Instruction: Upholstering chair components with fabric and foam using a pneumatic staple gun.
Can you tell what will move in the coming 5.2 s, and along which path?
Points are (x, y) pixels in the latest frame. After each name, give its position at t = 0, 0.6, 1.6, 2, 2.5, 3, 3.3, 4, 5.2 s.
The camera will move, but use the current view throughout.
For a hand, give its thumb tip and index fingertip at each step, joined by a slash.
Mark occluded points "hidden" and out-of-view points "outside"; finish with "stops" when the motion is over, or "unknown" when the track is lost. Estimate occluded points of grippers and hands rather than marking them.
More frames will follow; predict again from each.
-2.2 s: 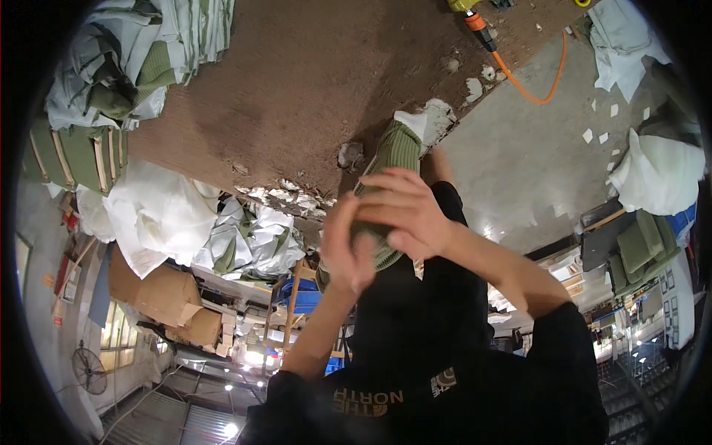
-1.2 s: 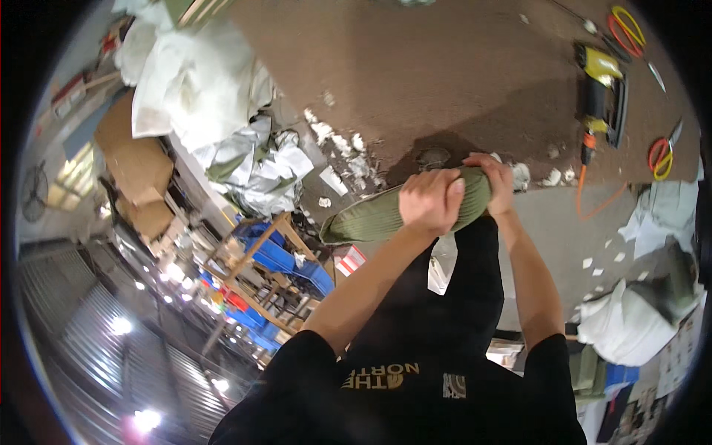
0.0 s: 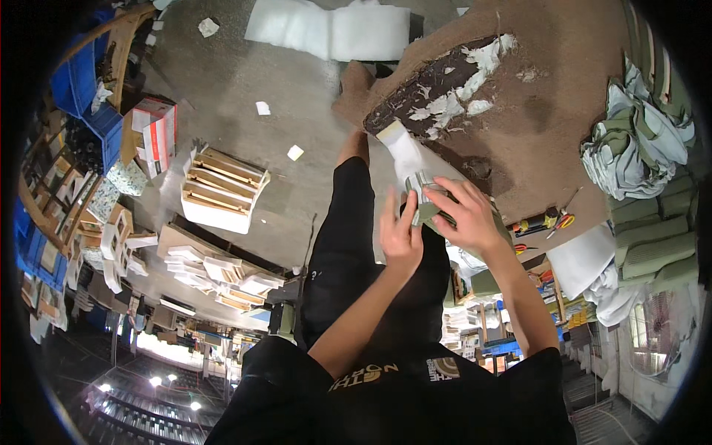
green fabric-covered chair panel: (447, 206) (447, 200) (436, 197) (421, 169) (422, 155) (416, 162) (413, 161) (462, 204) (436, 183)
left hand: (409, 218)/(407, 191) (402, 173)/(399, 173) (386, 151)/(405, 152) (351, 106)/(374, 112) (361, 88)/(375, 103) (368, 89)/(375, 102) (362, 93)/(363, 104) (428, 152)/(416, 145) (473, 191)/(462, 176)
right hand: (436, 221)/(427, 194) (410, 159)/(415, 162) (402, 121)/(411, 128) (360, 106)/(375, 104) (365, 83)/(378, 85) (365, 91)/(373, 83) (380, 172)/(402, 137) (466, 237)/(482, 226) (432, 179)/(426, 163)

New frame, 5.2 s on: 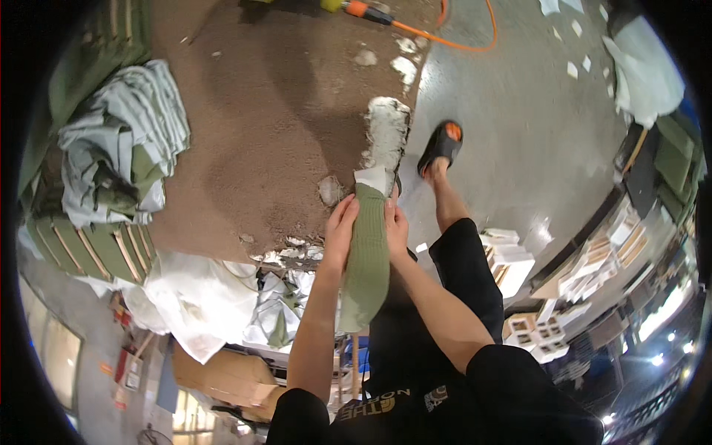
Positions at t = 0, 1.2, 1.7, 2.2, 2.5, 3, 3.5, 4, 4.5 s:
green fabric-covered chair panel: (366, 254) (379, 253) (372, 251) (363, 254) (358, 256) (388, 265) (381, 260) (389, 259) (376, 260)
left hand: (353, 202)/(356, 197) (374, 174)/(367, 202) (369, 168)/(358, 197) (354, 166)/(346, 189) (355, 167)/(345, 188) (407, 196)/(397, 209) (406, 187)/(400, 200) (402, 190)/(395, 206) (403, 186)/(395, 196)
right hand: (387, 203)/(379, 207) (399, 174)/(392, 178) (396, 163)/(392, 164) (383, 202)/(378, 181) (374, 182)/(371, 172) (406, 202)/(397, 201) (403, 204)/(394, 204) (424, 199)/(412, 191) (402, 207)/(404, 205)

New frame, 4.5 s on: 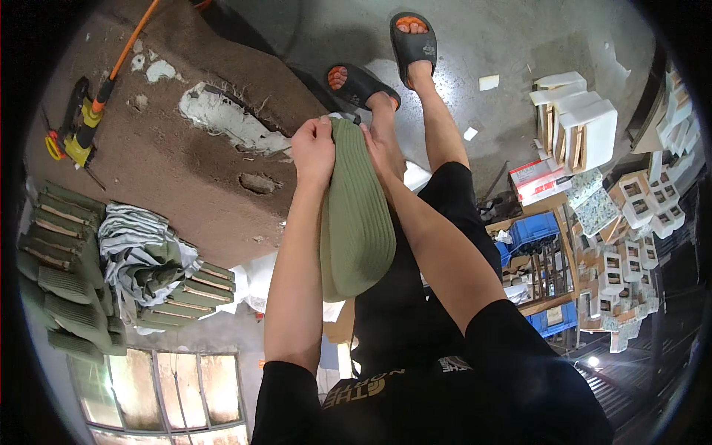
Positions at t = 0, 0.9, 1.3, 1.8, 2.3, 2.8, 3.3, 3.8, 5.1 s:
green fabric-covered chair panel: (356, 211) (371, 223) (382, 243) (380, 239) (382, 200) (269, 253) (261, 262) (264, 261) (244, 262)
left hand: (325, 116)/(330, 131) (332, 125)/(340, 137) (352, 145)/(364, 148) (360, 233)/(350, 228) (352, 237)/(368, 219) (319, 279)/(321, 261) (288, 271)/(270, 255) (230, 243)/(214, 235) (202, 231)/(188, 234)
right hand: (365, 126)/(374, 120) (344, 115)/(349, 121) (356, 140)/(370, 146) (349, 171)/(360, 156) (323, 136)/(353, 107) (195, 248)/(188, 208) (247, 264)/(218, 237) (215, 230)/(203, 213) (139, 173)/(161, 162)

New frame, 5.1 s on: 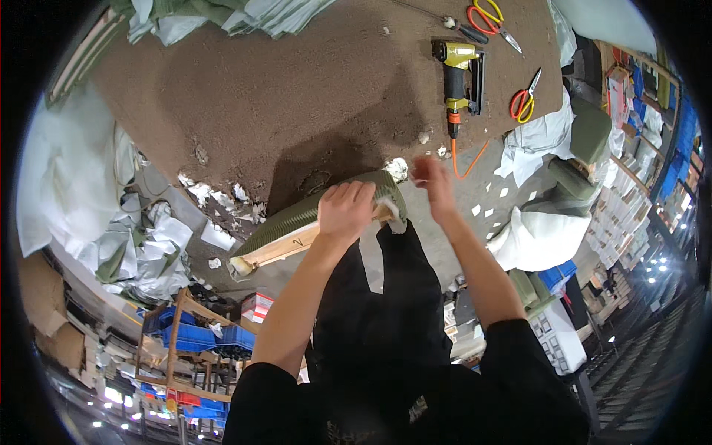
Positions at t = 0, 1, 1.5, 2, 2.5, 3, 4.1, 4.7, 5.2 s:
green fabric-covered chair panel: (315, 222) (326, 225) (340, 222) (319, 232) (315, 231) (312, 235) (320, 246) (311, 252) (313, 248)
yellow pneumatic staple gun: (461, 73) (461, 73) (459, 72) (462, 148) (443, 225) (460, 219) (339, 151) stops
left hand: (365, 202)/(369, 191) (375, 201)/(345, 184) (371, 216)/(351, 199) (382, 213)/(364, 201) (392, 211)/(377, 199) (392, 226)/(370, 211) (295, 260)/(278, 251) (302, 271)/(298, 277) (301, 273)/(299, 271)
right hand: (419, 165)/(407, 173) (378, 197)/(370, 182) (444, 86)/(468, 72) (458, 162)/(461, 148) (448, 244)/(448, 220) (456, 244)/(463, 227) (305, 245)/(296, 229) (302, 251)/(283, 251) (304, 254)/(301, 260)

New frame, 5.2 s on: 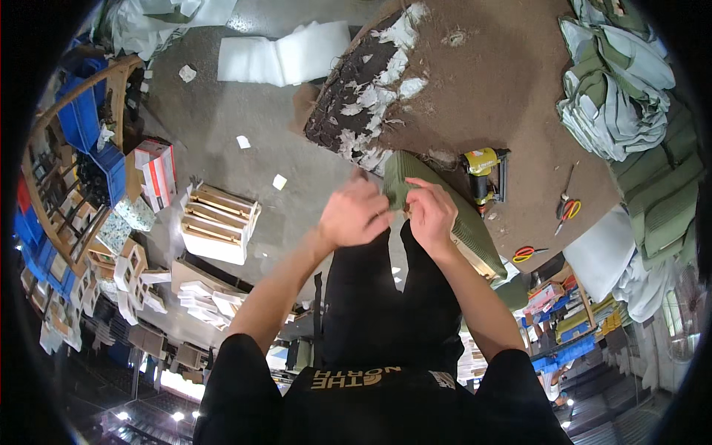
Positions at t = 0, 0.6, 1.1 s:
green fabric-covered chair panel: (447, 211) (461, 215) (451, 220)
left hand: (383, 208)/(381, 203) (411, 180)/(413, 170) (414, 211)/(405, 184)
right hand: (415, 200)/(411, 202) (440, 188)/(434, 178) (472, 184)/(488, 176)

